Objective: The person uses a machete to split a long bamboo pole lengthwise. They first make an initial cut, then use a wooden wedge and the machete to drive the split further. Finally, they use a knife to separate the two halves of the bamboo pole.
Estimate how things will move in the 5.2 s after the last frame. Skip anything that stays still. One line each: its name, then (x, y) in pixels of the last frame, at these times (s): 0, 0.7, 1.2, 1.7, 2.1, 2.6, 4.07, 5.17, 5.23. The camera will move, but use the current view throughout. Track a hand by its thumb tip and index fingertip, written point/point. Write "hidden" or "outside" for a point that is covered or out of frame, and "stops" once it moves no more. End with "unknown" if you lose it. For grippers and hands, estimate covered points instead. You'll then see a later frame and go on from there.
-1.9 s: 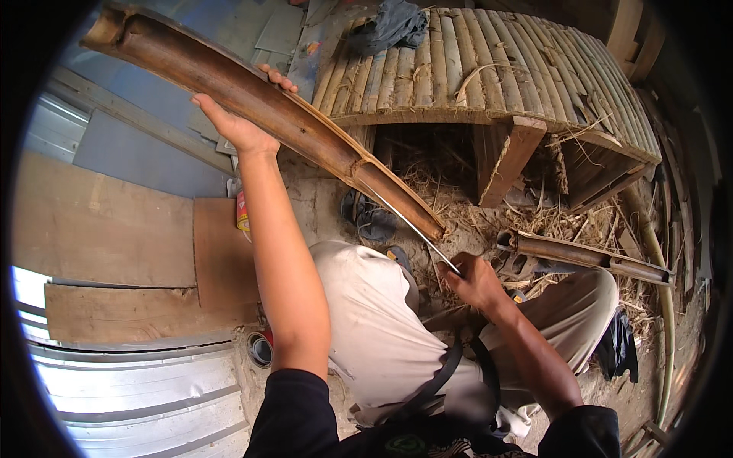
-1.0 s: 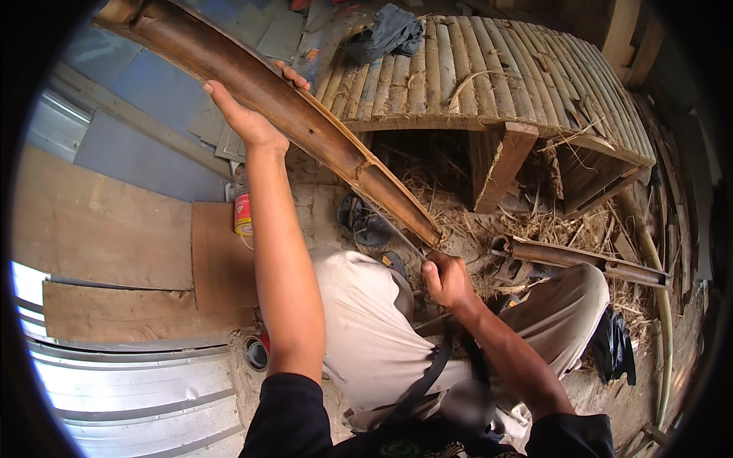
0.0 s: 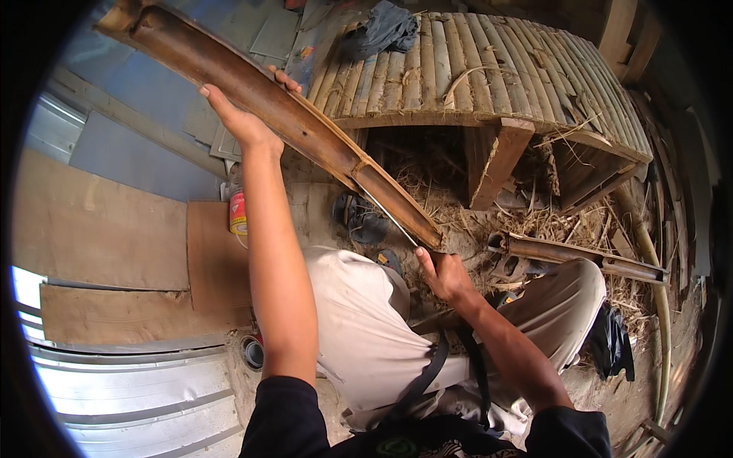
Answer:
long brown split bamboo pole: (275, 114) (281, 122) (281, 119) (294, 115) (278, 128) (281, 128) (285, 115) (270, 151) (270, 151)
machete with wooden handle: (408, 237) (412, 236) (412, 239) (417, 234) (414, 243) (416, 241) (427, 227) (405, 249) (405, 249)
left hand: (194, 95)/(270, 71) (194, 100)/(270, 76) (198, 101)/(266, 79) (208, 88)/(271, 70) (187, 112)/(264, 76) (189, 107)/(262, 78) (203, 90)/(267, 82) (174, 148)/(243, 109) (175, 149)/(244, 110)
right hand: (421, 251)/(429, 269) (425, 251)/(432, 265) (426, 254)/(435, 266) (422, 254)/(441, 273) (428, 256)/(446, 278) (427, 260)/(445, 265) (430, 234)/(432, 267) (416, 263)/(428, 268) (418, 260)/(430, 266)

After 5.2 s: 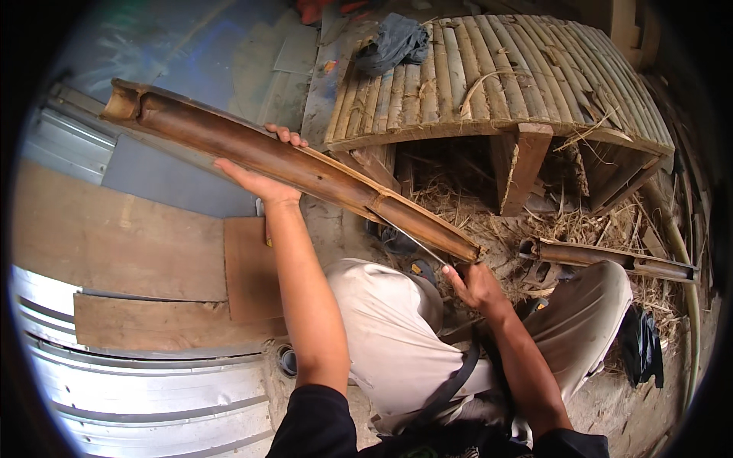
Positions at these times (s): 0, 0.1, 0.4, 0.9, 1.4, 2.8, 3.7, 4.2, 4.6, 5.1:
long brown split bamboo pole: (298, 168) (297, 169) (305, 157) (309, 162) (304, 164) (312, 156) (321, 160) (339, 160) (342, 146) (345, 153)
machete with wooden handle: (435, 256) (435, 256) (439, 247) (437, 241) (434, 251) (446, 245) (467, 235) (454, 243) (451, 248) (457, 248)
left hand: (206, 170)/(268, 131) (206, 171)/(269, 132) (214, 150)/(278, 116) (215, 148)/(273, 122) (211, 160)/(272, 125) (222, 148)/(280, 118) (233, 151)/(288, 126) (255, 113)/(317, 102) (270, 101)/(339, 98) (268, 105)/(335, 102)
right hand: (446, 269)/(458, 274) (448, 267)/(460, 272) (446, 254)/(456, 256) (445, 250)/(452, 278) (444, 266)/(466, 278) (453, 263)/(471, 264) (470, 242)/(479, 270) (459, 255)/(469, 262) stops

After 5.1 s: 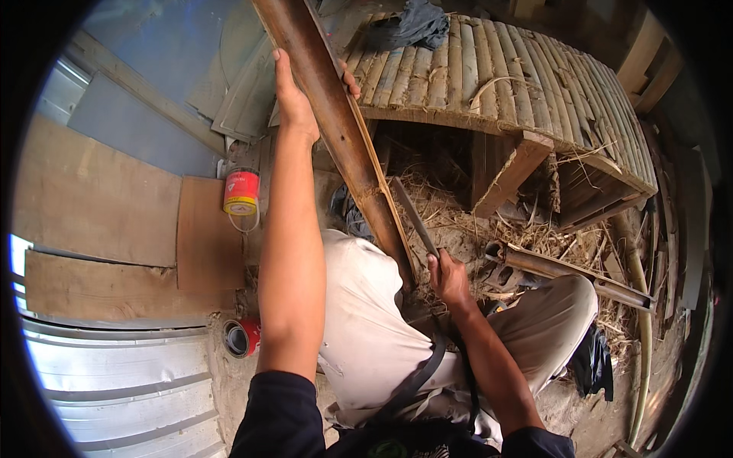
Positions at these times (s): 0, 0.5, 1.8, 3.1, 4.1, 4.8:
long brown split bamboo pole: (339, 123) (337, 127) (335, 87) (366, 72) (365, 71) (423, 94)
machete with wooden handle: (428, 243) (418, 249) (475, 171) outside (456, 99) (502, 255)
left hand: (269, 53)/(341, 67) (265, 58)/(333, 49) (263, 73)/(370, 67) (322, 62)/(372, 58) (309, 55)/(391, 63) (389, 81)/(440, 109)
right hand: (428, 256)/(436, 260) (421, 261)/(430, 267) (472, 221)/(459, 235) (407, 62)/(419, 64) (470, 65)/(406, 87) (476, 276)/(501, 257)

